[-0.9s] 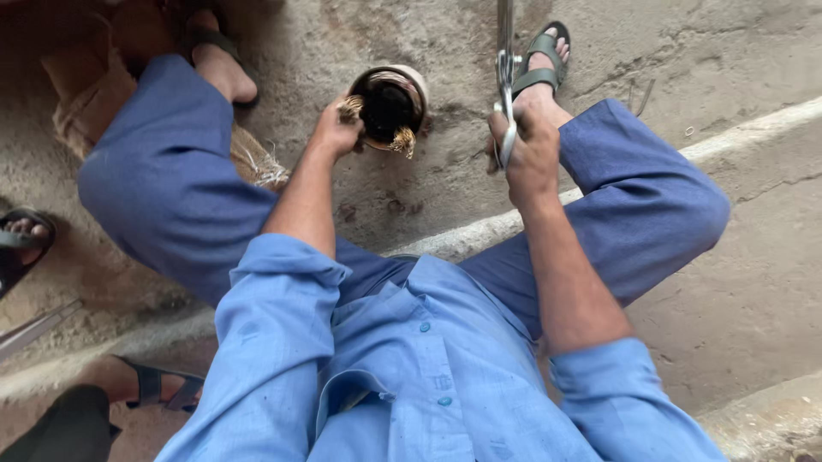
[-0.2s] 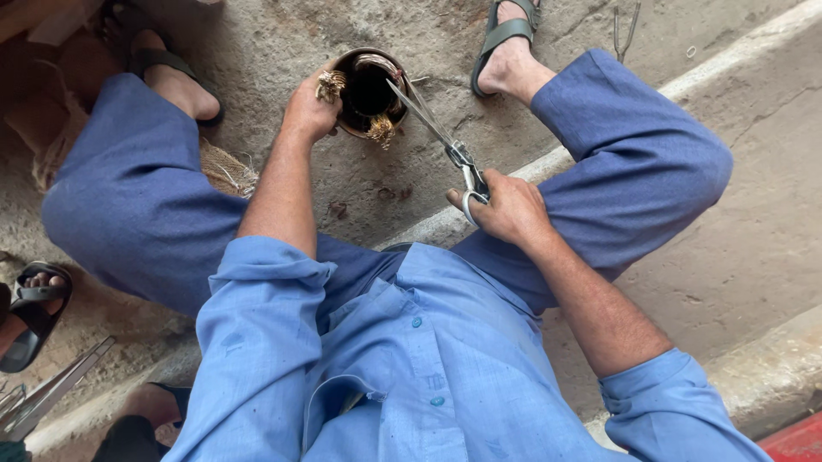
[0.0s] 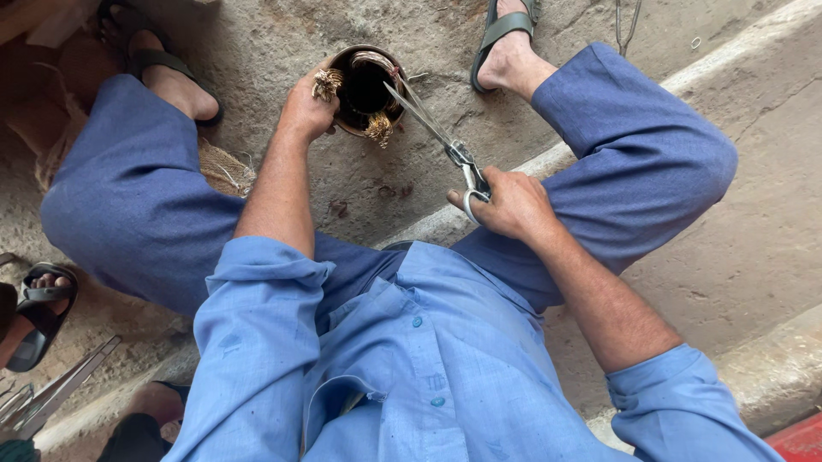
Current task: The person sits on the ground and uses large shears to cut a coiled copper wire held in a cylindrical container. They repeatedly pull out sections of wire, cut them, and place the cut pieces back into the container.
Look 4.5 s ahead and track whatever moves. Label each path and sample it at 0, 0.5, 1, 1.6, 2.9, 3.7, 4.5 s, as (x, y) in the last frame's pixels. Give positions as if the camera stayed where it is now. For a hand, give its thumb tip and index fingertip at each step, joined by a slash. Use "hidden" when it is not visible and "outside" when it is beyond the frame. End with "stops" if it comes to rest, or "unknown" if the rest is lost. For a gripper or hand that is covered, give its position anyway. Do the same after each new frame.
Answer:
large metal shears: (450, 145) (449, 126) (438, 86) (816, 166) hidden hidden hidden
cylindrical metal motor housing with copper windings: (366, 92) (361, 88) (366, 88) (356, 81) (370, 89) (372, 90) (416, 81)
left hand: (335, 103)/(334, 54) (333, 98)/(338, 51) (342, 102)/(312, 59) (336, 107)/(315, 82) (365, 105)/(314, 42) (379, 42)/(361, 64) (423, 44)/(400, 43)
right hand: (450, 198)/(487, 194) (447, 181)/(482, 162) (427, 127)/(448, 146) (751, 182)/(731, 182) (402, 91)/(422, 67) (383, 106)/(410, 47) (421, 91)/(433, 79)

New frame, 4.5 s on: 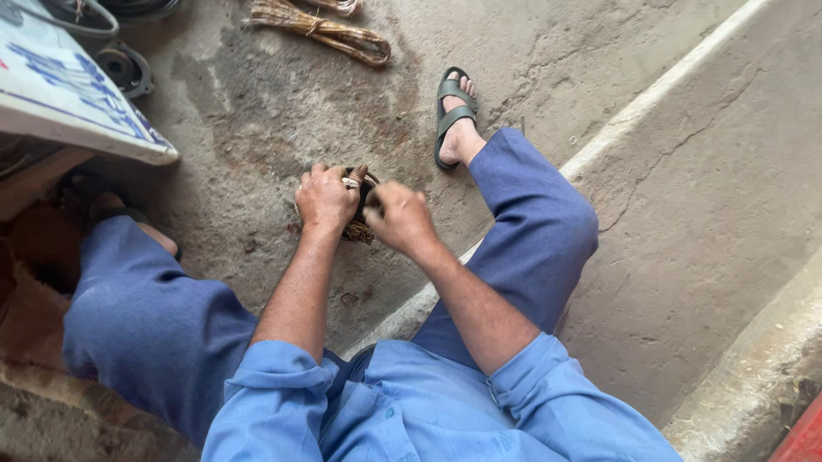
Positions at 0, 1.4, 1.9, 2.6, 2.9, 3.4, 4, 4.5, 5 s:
cylindrical metal motor housing with copper windings: (362, 203) (370, 177) (378, 179) (366, 206) (368, 207) (330, 223) (316, 222) stops
left hand: (364, 175)/(344, 175) (324, 176)/(309, 182) (330, 200)/(316, 185) (292, 193)/(316, 203) (298, 190)/(323, 205) (286, 218)/(284, 233) (340, 230)/(314, 216) (344, 232)/(323, 216) (330, 239)/(268, 198)
right hand: (368, 212)/(377, 200) (404, 188)/(416, 178) (405, 187)/(425, 186) (400, 216)/(415, 202) (400, 216)/(411, 196) (358, 217)/(370, 210) (337, 202)/(343, 189) (294, 209)/(291, 182) (305, 207)/(298, 181)

